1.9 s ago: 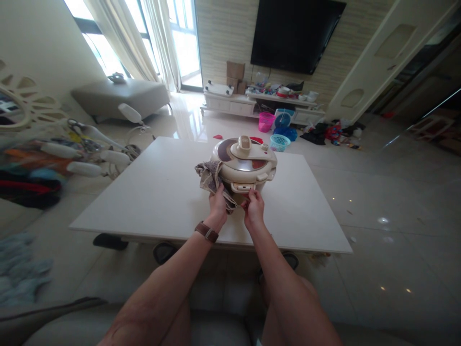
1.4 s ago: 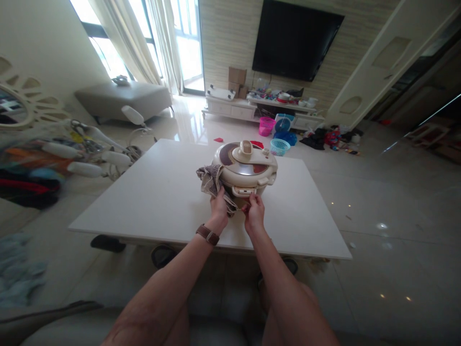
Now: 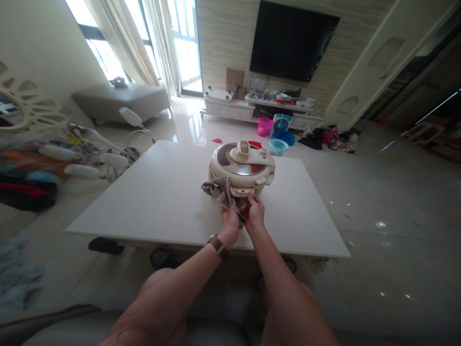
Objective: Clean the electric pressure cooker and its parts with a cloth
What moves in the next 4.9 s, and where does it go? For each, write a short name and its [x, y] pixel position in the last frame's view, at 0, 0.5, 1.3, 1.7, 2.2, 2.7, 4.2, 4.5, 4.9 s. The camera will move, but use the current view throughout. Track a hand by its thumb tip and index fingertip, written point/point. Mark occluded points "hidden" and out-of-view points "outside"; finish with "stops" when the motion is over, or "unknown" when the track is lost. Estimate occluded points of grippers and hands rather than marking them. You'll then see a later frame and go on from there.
brown patterned cloth: [222, 194] [214, 197] [213, 185] [210, 183] [208, 186] [209, 187] stops
left hand: [233, 198]/[234, 198] [224, 197]/[228, 196] [220, 188]/[220, 186] [217, 186]/[217, 185] [218, 188]/[218, 186] [220, 190]/[218, 187] stops
right hand: [249, 189]/[248, 197] [248, 188]/[248, 197] [253, 194]/[255, 194] [252, 191]/[253, 193] [241, 198]/[244, 190] [244, 200]/[244, 191] [242, 202]/[246, 192] [242, 196]/[245, 191] [241, 192]/[244, 190]

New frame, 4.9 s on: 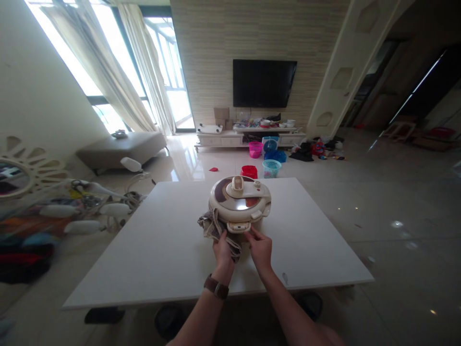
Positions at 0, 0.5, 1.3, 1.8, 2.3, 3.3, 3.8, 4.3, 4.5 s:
brown patterned cloth: [215, 230] [227, 227] [250, 221] [260, 252] [279, 226] [248, 205] [249, 210] [248, 213] [248, 213]
right hand: [245, 230]/[248, 225] [258, 224]/[257, 220] [278, 226]/[275, 225] [284, 248]/[275, 247] [293, 219]/[291, 213] [254, 223]/[248, 204] [254, 230]/[249, 209] stops

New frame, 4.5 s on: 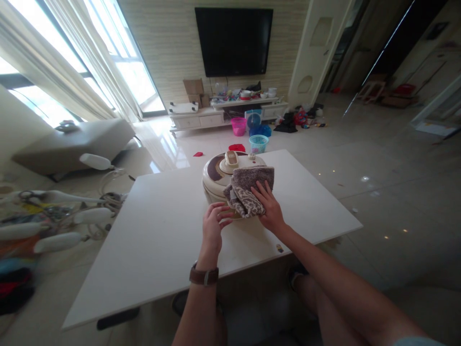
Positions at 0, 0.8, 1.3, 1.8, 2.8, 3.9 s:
brown patterned cloth: [249, 190] [249, 190] [249, 191] [249, 190] [249, 190] [254, 212]
left hand: [224, 208]/[224, 205] [224, 208]/[224, 205] [224, 208]/[225, 205] [224, 208]/[225, 206] [224, 208]/[226, 206] [214, 207]/[212, 204]
right hand: [256, 206]/[250, 187] [256, 206]/[250, 187] [256, 206]/[250, 187] [257, 206]/[250, 188] [256, 206]/[250, 188] [249, 214]/[249, 210]

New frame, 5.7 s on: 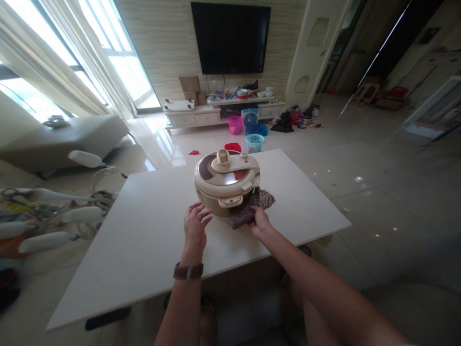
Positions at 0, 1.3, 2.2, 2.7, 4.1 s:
left hand: [203, 208]/[201, 205] [205, 208]/[203, 205] [220, 200]/[221, 206] [224, 198]/[224, 205] [224, 199]/[224, 206]

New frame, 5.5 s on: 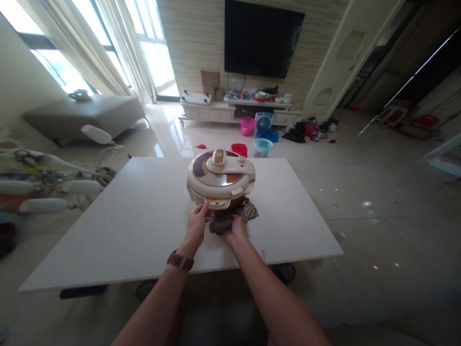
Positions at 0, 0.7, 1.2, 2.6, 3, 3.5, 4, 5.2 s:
brown patterned cloth: [234, 215] [256, 199] [246, 203] [241, 208] stops
right hand: [231, 215]/[233, 211] [249, 202]/[250, 199] [240, 207]/[240, 203] [235, 211]/[236, 209] stops

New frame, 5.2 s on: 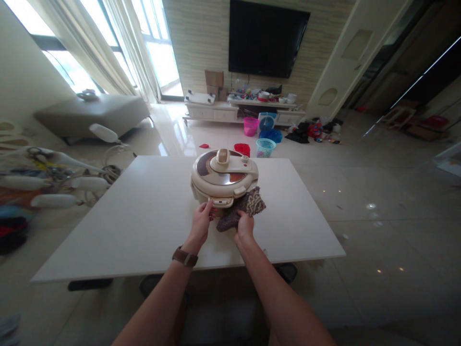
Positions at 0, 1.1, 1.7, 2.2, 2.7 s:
brown patterned cloth: [243, 207] hidden [259, 198] [234, 182] [226, 196]
left hand: [214, 198]/[214, 208] [214, 199]/[214, 208] [214, 198]/[214, 209] [214, 202]/[215, 210] [195, 206]/[196, 205]

